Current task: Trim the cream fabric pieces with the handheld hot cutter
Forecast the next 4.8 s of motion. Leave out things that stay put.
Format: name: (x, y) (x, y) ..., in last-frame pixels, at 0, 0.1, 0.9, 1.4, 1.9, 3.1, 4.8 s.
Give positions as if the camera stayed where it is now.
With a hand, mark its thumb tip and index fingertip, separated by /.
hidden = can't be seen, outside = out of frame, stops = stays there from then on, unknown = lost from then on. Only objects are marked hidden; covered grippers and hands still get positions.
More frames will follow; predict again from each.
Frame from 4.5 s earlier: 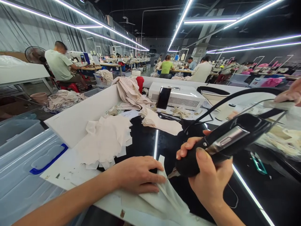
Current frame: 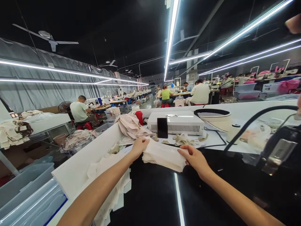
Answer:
cream fabric piece: hidden hidden hidden (114, 181) (116, 179) (139, 219) (158, 220)
left hand: (151, 139)/(148, 138) (151, 140)/(148, 139) (142, 149)/(138, 147) (115, 164)/(113, 160) (117, 165)/(114, 161) (148, 188)/(143, 209) outside

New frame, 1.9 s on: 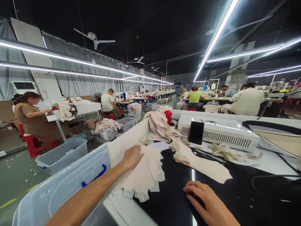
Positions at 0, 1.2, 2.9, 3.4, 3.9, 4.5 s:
cream fabric piece: (142, 166) (173, 207) (188, 217) outside outside outside
left hand: (144, 154)/(141, 151) (188, 183)/(177, 200) (169, 212)/(158, 209) outside outside outside
right hand: (187, 194)/(182, 193) (188, 199)/(187, 216) unknown

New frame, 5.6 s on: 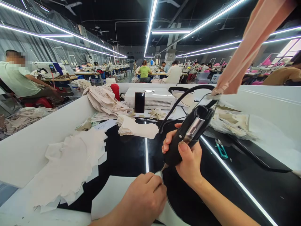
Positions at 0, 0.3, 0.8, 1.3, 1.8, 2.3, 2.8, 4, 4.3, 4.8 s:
black handheld hot cutter: (190, 133) (190, 132) (188, 132) hidden (186, 134) (185, 136) (182, 138) hidden hidden hidden
cream fabric piece: (134, 198) (133, 199) (132, 199) (133, 199) (133, 200) (133, 200) (134, 200) (126, 179) stops
left hand: (164, 188)/(163, 195) (163, 189)/(161, 196) (161, 189)/(161, 193) (161, 188)/(162, 190) (161, 189)/(162, 190) (163, 190)/(161, 194) (161, 190)/(160, 197) (175, 208)/(169, 192) (173, 203)/(167, 192) (173, 204)/(168, 192)
right hand: (179, 139)/(176, 127) (178, 140)/(176, 130) (178, 141)/(176, 128) (182, 138)/(179, 131) (175, 139)/(176, 129) (174, 139)/(174, 129) (171, 140)/(172, 131) (195, 153)/(195, 139) (195, 154)/(194, 141) (191, 152)/(192, 141)

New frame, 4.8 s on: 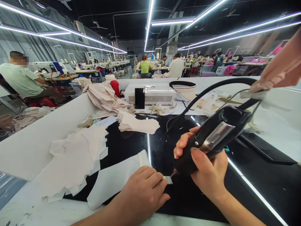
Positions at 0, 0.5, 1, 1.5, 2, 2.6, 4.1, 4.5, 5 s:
black handheld hot cutter: (213, 139) (218, 143) (219, 145) (208, 136) (197, 138) (206, 140) (213, 144) (207, 130) (191, 126)
cream fabric piece: (127, 173) (128, 173) (129, 173) (132, 174) (134, 176) (133, 176) (130, 173) (149, 170) (145, 185)
left hand: (172, 195)/(168, 185) (170, 194)/(167, 185) (158, 187)/(159, 185) (161, 189)/(161, 186) (164, 188)/(159, 189) (164, 187)/(158, 190) (157, 184)/(159, 185) (144, 171)/(149, 174) (144, 173)/(149, 175)
right hand: (188, 146)/(190, 134) (192, 149)/(194, 137) (194, 152)/(195, 138) (186, 141)/(189, 131) (175, 142)/(182, 131) (185, 142)/(192, 132) (187, 151)/(190, 139) (185, 134)/(191, 128) (173, 130)/(181, 128)

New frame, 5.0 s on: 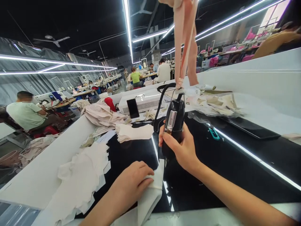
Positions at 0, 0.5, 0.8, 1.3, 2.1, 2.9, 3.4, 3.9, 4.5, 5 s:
black handheld hot cutter: (174, 126) (167, 130) (167, 131) (166, 134) (166, 141) (177, 137) (187, 149) (200, 152) (170, 133) (160, 129)
cream fabric piece: (151, 191) (147, 194) (147, 196) (147, 196) (145, 202) (152, 195) (150, 195) (151, 197) (156, 197) (154, 197)
left hand: (149, 179)/(154, 180) (158, 191)/(161, 174) (159, 191)/(164, 173) (158, 191)/(167, 169) (160, 195)/(168, 168) (139, 186)/(151, 190) (148, 176)/(155, 175) (147, 181)/(154, 178) (151, 181)/(156, 178) unknown
right hand: (159, 132)/(167, 129) (155, 136)/(161, 134) (154, 139)/(161, 137) (153, 142)/(161, 140) (152, 151)/(157, 143) (161, 144)/(165, 143) (174, 161)/(171, 147) (181, 164)/(179, 149) (154, 140)/(162, 131) (147, 135)/(153, 129)

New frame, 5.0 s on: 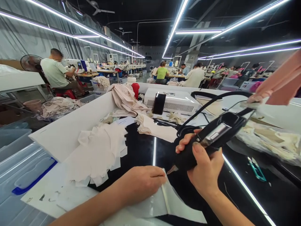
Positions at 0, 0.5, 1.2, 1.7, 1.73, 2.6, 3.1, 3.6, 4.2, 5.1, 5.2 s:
black handheld hot cutter: (212, 139) (207, 142) (217, 148) (224, 149) (226, 150) (222, 154) (219, 155) (230, 163) (288, 193) (251, 174) (251, 173)
cream fabric piece: (161, 199) (160, 198) (160, 199) (158, 197) (158, 197) (158, 193) (158, 193) (156, 192) (151, 189) stops
right hand: (189, 139)/(195, 134) (185, 140)/(192, 136) (192, 148)/(198, 141) (197, 148)/(203, 143) (199, 149)/(205, 143) (193, 153)/(202, 150) (193, 155)/(201, 151) (201, 160)/(209, 157) (250, 193)/(239, 173) (213, 170)/(221, 167) (212, 169)/(221, 167)

